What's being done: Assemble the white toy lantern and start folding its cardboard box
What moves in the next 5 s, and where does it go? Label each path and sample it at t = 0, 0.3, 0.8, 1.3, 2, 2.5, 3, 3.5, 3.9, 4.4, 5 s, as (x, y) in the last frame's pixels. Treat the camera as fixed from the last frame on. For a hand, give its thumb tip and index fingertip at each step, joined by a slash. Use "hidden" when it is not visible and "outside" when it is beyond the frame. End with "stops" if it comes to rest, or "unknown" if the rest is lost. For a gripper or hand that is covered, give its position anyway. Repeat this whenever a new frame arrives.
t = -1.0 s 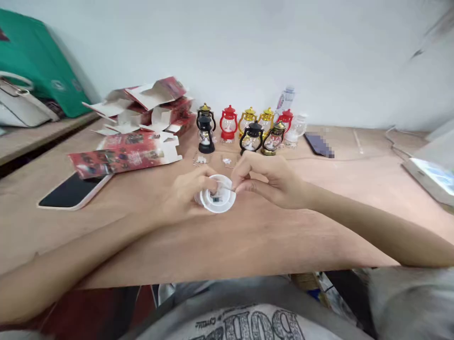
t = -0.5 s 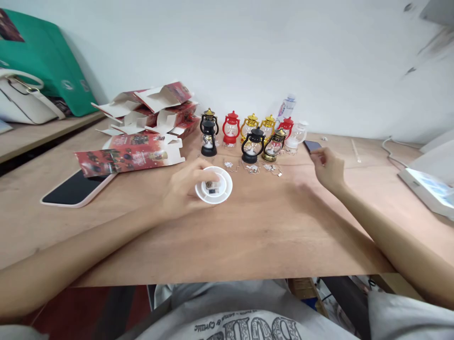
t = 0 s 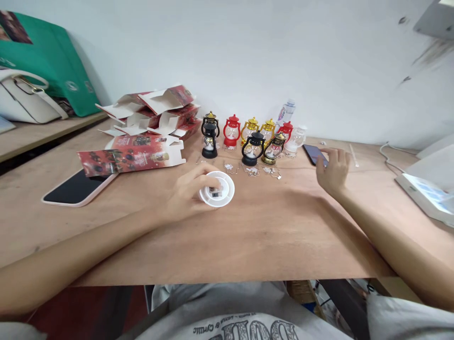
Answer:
white toy lantern: (216, 189) (215, 191) (197, 171) (199, 177) (191, 159) (206, 164) (215, 166) (225, 168) (230, 160) (215, 173) (187, 156)
left hand: (224, 201)/(221, 191) (224, 202)/(218, 191) (217, 191)/(197, 175) (220, 199)/(196, 175) (178, 142)/(187, 149) (197, 162)/(208, 164) (206, 167)/(219, 169) (190, 163)/(193, 166) (197, 167)/(194, 169) (224, 190)/(220, 160) (207, 164)/(189, 145)
right hand: (318, 157)/(316, 154) (260, 180)/(255, 176) (223, 179)/(219, 176) (221, 187)/(221, 189) (227, 160)/(225, 163) (231, 169)/(230, 166) (214, 180)/(217, 163) (216, 172)/(222, 169) (221, 160)/(224, 160) (226, 150)/(211, 168) (224, 203)/(219, 197)

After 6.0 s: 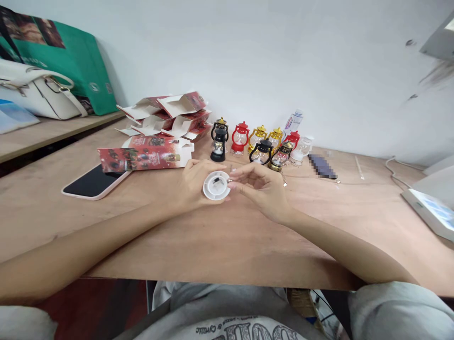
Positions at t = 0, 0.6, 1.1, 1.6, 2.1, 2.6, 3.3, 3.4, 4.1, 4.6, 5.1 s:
white toy lantern: (216, 185) (217, 185) (216, 180) (211, 175) (213, 175) (217, 182) (216, 177) (215, 177) (213, 174) (212, 174) (219, 183)
silver button battery: (226, 197) (226, 197) (226, 197) (225, 196) (230, 170) (222, 179) hidden hidden hidden hidden hidden
silver button battery: (227, 187) (227, 187) (227, 187) (227, 187) (227, 187) (227, 187) (227, 187) (227, 187) (227, 187) (219, 195) (224, 177)
silver button battery: (228, 182) (218, 180) hidden hidden hidden hidden hidden hidden hidden hidden hidden
left hand: (231, 197)/(224, 174) (224, 191)/(222, 169) (216, 185)/(217, 165) (213, 180)/(213, 160) (213, 180)/(215, 161) (217, 185)/(221, 166) (217, 182)/(217, 163) (216, 182)/(216, 163) (214, 180)/(214, 159) (215, 179)/(213, 159) (217, 183)/(224, 168)
right hand: (227, 186)/(230, 181) (225, 181)/(216, 185) (234, 173)/(229, 175) (227, 198)/(224, 201) (226, 171)/(232, 174) (225, 180)/(221, 182) (229, 179)/(227, 181) (228, 187)/(226, 187) (225, 180)/(226, 184) (217, 197)/(219, 198) (227, 180)/(223, 180)

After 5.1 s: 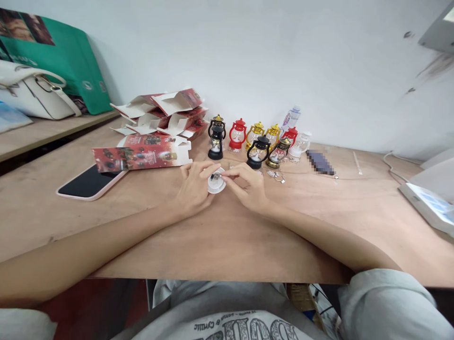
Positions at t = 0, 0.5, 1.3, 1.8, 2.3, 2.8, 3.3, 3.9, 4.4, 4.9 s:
white toy lantern: (216, 180) (217, 182) (218, 180) (206, 170) (210, 173) (211, 175) (211, 175) (211, 174) (210, 170) (211, 177)
small white battery cover: (233, 168) (233, 168) (233, 168) (233, 168) (233, 168) (234, 169) (235, 167) (236, 165) (226, 156) (209, 175)
left hand: (215, 181)/(220, 166) (216, 183)/(223, 170) (223, 190)/(221, 165) (219, 178)/(212, 166) (218, 181)/(213, 170) (219, 182)/(216, 169) (220, 182)/(216, 170) (219, 180)/(214, 169) (217, 176)/(211, 166) (217, 177)/(215, 169)
right hand: (224, 177)/(220, 178) (217, 178)/(226, 174) (209, 208)/(217, 171) (223, 172)/(226, 151) (243, 171)/(235, 169) (237, 171)/(231, 169) (240, 166)/(232, 168) (232, 167)/(232, 167) (230, 159)/(226, 153) (214, 180)/(213, 174)

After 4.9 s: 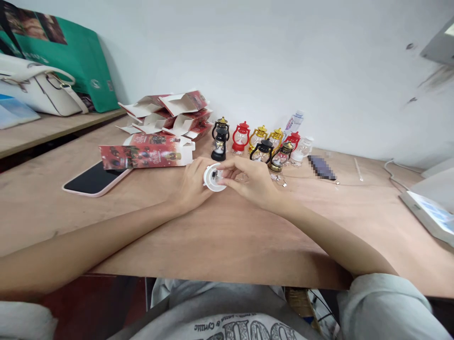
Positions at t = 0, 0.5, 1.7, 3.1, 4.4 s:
right hand: (218, 181)/(217, 175) (216, 184)/(214, 173) (221, 180)/(223, 181) (208, 188)/(219, 168) (237, 156)/(232, 158)

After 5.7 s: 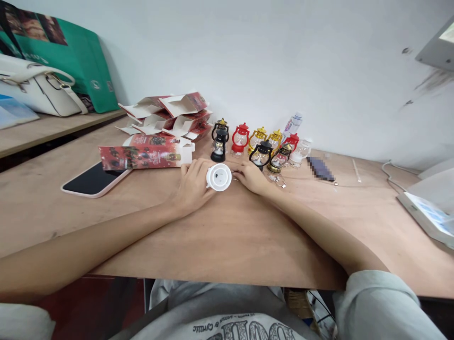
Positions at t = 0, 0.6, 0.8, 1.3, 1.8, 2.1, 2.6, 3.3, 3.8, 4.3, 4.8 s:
right hand: (235, 173)/(233, 173) (237, 175)/(237, 179) (239, 176)/(239, 180) (243, 175)/(231, 173) (242, 176)/(232, 174) (242, 175)/(232, 174) (234, 161)/(233, 157) (226, 172)/(221, 168) (225, 171)/(219, 169) (227, 172)/(219, 171) (226, 173)/(219, 173)

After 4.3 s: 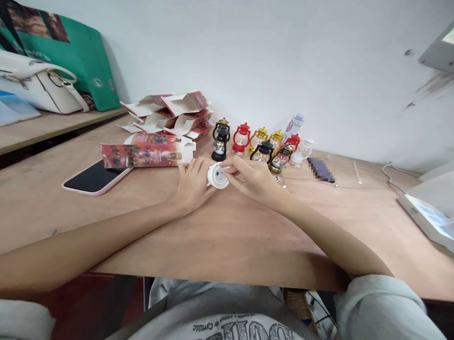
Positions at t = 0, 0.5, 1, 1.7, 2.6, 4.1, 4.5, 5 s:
white toy lantern: (219, 176) (218, 177) (219, 177) (222, 183) (230, 149) (221, 178) stops
left hand: (219, 179)/(216, 168) (219, 179)/(216, 168) (221, 179)/(216, 168) (225, 183)/(221, 171) (211, 167)/(207, 148) (226, 181)/(223, 173) stops
right hand: (228, 172)/(220, 171) (227, 172)/(220, 173) (226, 174)/(220, 174) (217, 187)/(225, 174) (224, 172)/(228, 155) (241, 145)/(245, 152) (239, 150)/(243, 157) (238, 154)/(242, 159)

